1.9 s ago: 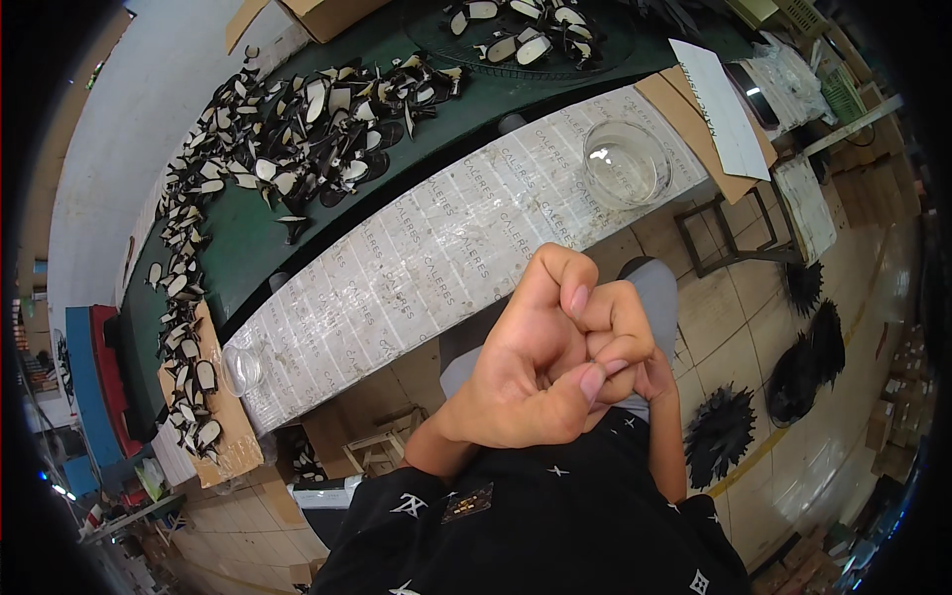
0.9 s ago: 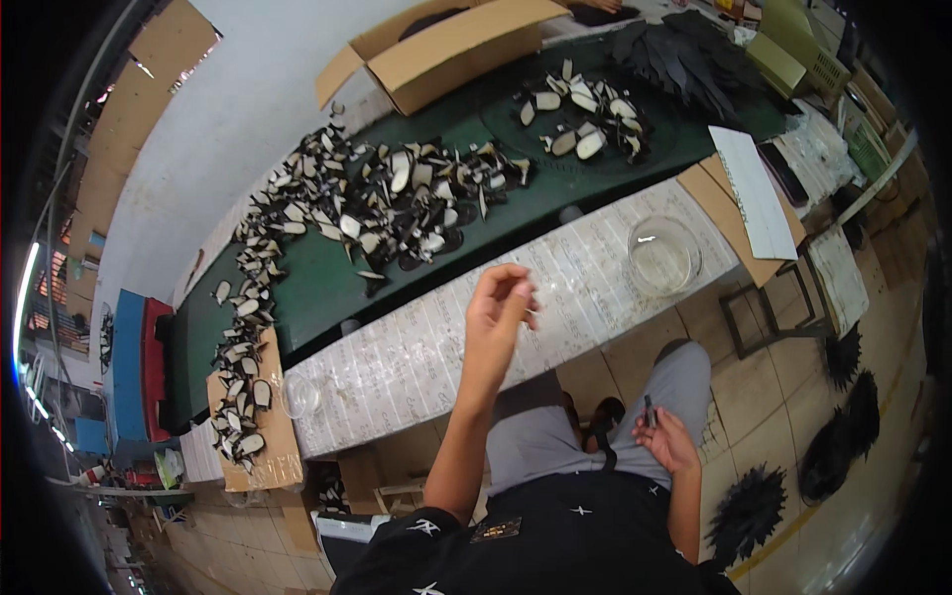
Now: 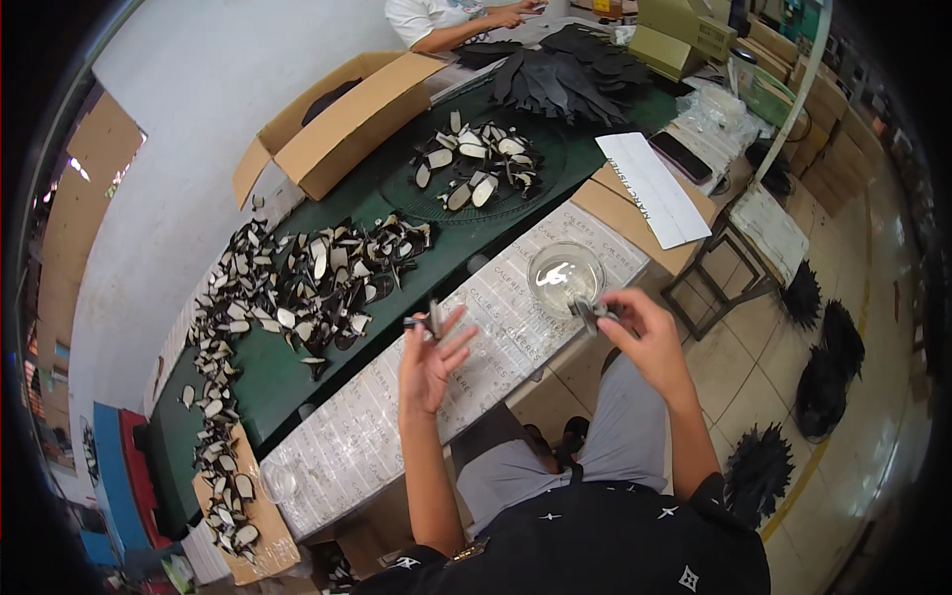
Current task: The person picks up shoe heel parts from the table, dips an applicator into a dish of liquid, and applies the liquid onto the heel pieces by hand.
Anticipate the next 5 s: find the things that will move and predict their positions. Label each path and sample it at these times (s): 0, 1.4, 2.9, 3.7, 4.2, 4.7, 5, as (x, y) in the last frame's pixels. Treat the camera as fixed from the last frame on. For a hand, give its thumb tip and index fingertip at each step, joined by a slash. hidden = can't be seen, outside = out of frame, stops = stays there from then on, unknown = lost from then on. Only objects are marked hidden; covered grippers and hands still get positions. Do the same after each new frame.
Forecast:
small gray applicator: (588, 314) (593, 268) (617, 269) (641, 258) (597, 260) (580, 398) (575, 407)
black and white shoe heel: (427, 321) (472, 329) (474, 328) (489, 337) (497, 336) (540, 393) (548, 394)
left hand: (415, 325)/(426, 314) (463, 343)/(473, 326) (466, 342)/(478, 331) (478, 348)/(491, 334) (486, 349)/(493, 339) (525, 404)/(535, 385) (537, 408)/(544, 389)
right hand: (607, 322)/(608, 304) (605, 257)/(604, 252) (629, 277)/(628, 266) (658, 264)/(660, 252) (597, 278)/(599, 266) (595, 403)/(597, 385) (585, 420)/(588, 403)

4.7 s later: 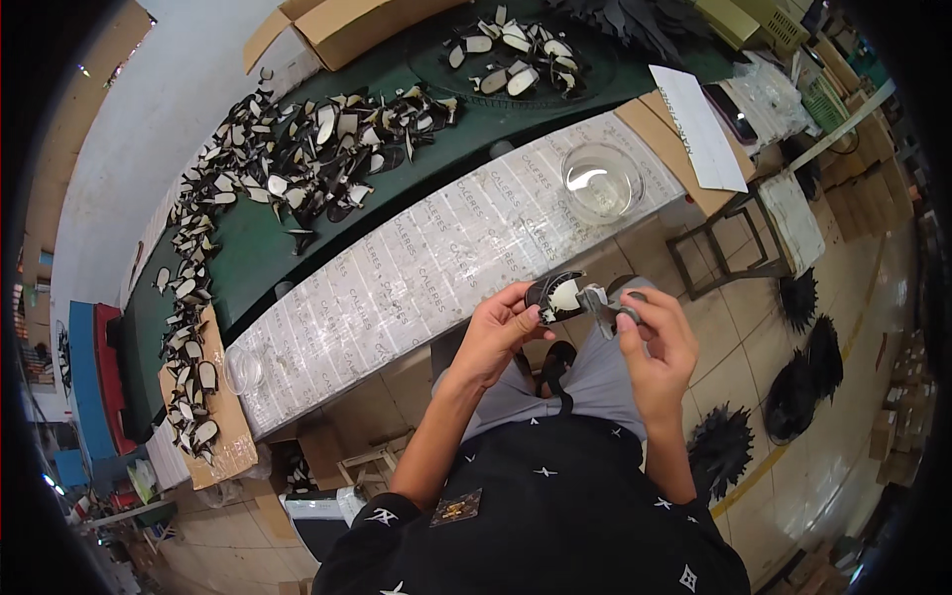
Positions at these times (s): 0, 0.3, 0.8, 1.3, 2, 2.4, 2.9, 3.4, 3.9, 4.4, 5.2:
small gray applicator: (605, 309) (598, 319) (600, 318) (598, 303) (621, 287) (620, 293) (590, 299) (622, 286) (609, 311) (601, 312) (597, 315)
left hand: (538, 306)/(549, 289) (550, 313)/(559, 295) (553, 310)/(562, 296) (553, 309)/(558, 297) (556, 307)/(559, 298) (549, 306)/(555, 300) (555, 312)/(556, 304) (555, 314)/(555, 306) (547, 306)/(552, 301) (547, 302)/(551, 302) (556, 312)/(558, 306)
right hand: (621, 319)/(627, 300) (604, 337)/(614, 317) (614, 324)/(619, 308) (611, 318)/(618, 298) (631, 305)/(639, 285) (633, 305)/(639, 286) (601, 320)/(604, 296) (634, 303)/(640, 281) (623, 317)/(620, 296) (610, 320)/(611, 297) (610, 325)/(610, 303)

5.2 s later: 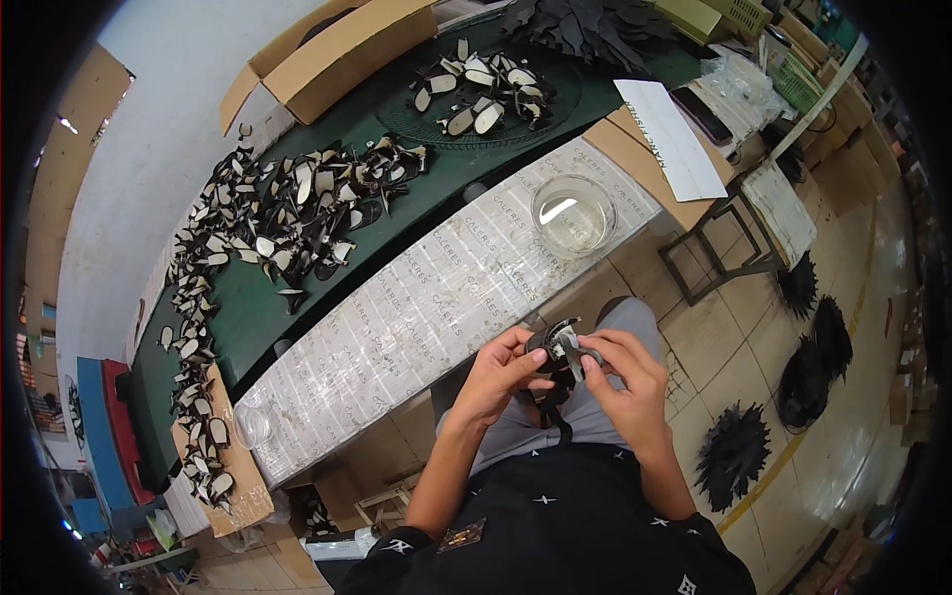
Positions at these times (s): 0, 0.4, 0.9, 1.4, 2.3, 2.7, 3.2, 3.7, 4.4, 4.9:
small gray applicator: (577, 353) (638, 347) (624, 355) (610, 351) (591, 341) (589, 341) (588, 350) (603, 337) (578, 347) (596, 351)
black and white shoe heel: (552, 345) (556, 347) (527, 432) (557, 204) hidden hidden hidden hidden hidden hidden
black and white shoe heel: hidden hidden hidden hidden hidden hidden (437, 297) (500, 306) (552, 334) (558, 338)
left hand: (539, 351)/(541, 345) (539, 355)/(542, 347) (514, 411)/(551, 398) (527, 207)/(534, 183) (329, 206)/(318, 211) (320, 201)/(310, 196) (444, 298)/(432, 285) (491, 327)/(480, 295) (536, 342)/(541, 327) (542, 343)/(547, 328)
right hand: (591, 360)/(589, 340) (654, 333)/(633, 318) (636, 347)/(624, 339) (626, 345)/(615, 340) (605, 337)/(593, 326) (603, 337)/(589, 328) (605, 345)/(590, 337) (628, 338)/(614, 321) (590, 360)/(591, 338) (616, 350)/(604, 333)

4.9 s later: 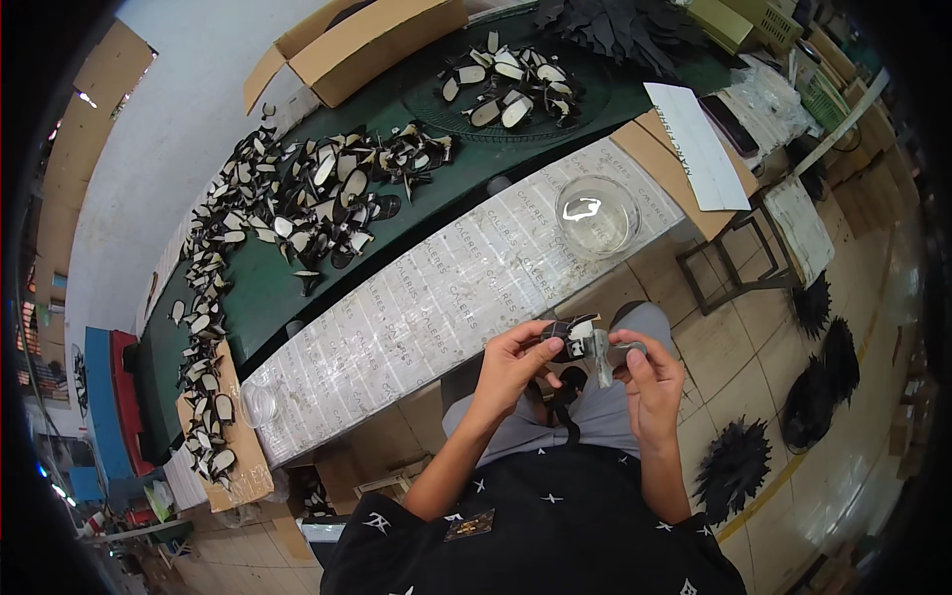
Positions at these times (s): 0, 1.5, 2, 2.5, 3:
small gray applicator: (610, 354) (623, 346) (596, 354) (647, 338) (612, 354)
black and white shoe heel: (573, 338) (571, 338) (568, 337) (568, 337) (545, 371)
left hand: (557, 342)/(562, 327) (551, 340)/(559, 331) (550, 336)/(559, 330) (543, 333)/(555, 332) (558, 370)/(576, 356)
right hand: (630, 354)/(619, 336) (636, 354)/(641, 331) (605, 361)/(609, 338) (657, 349)/(662, 328) (627, 352)/(619, 345)

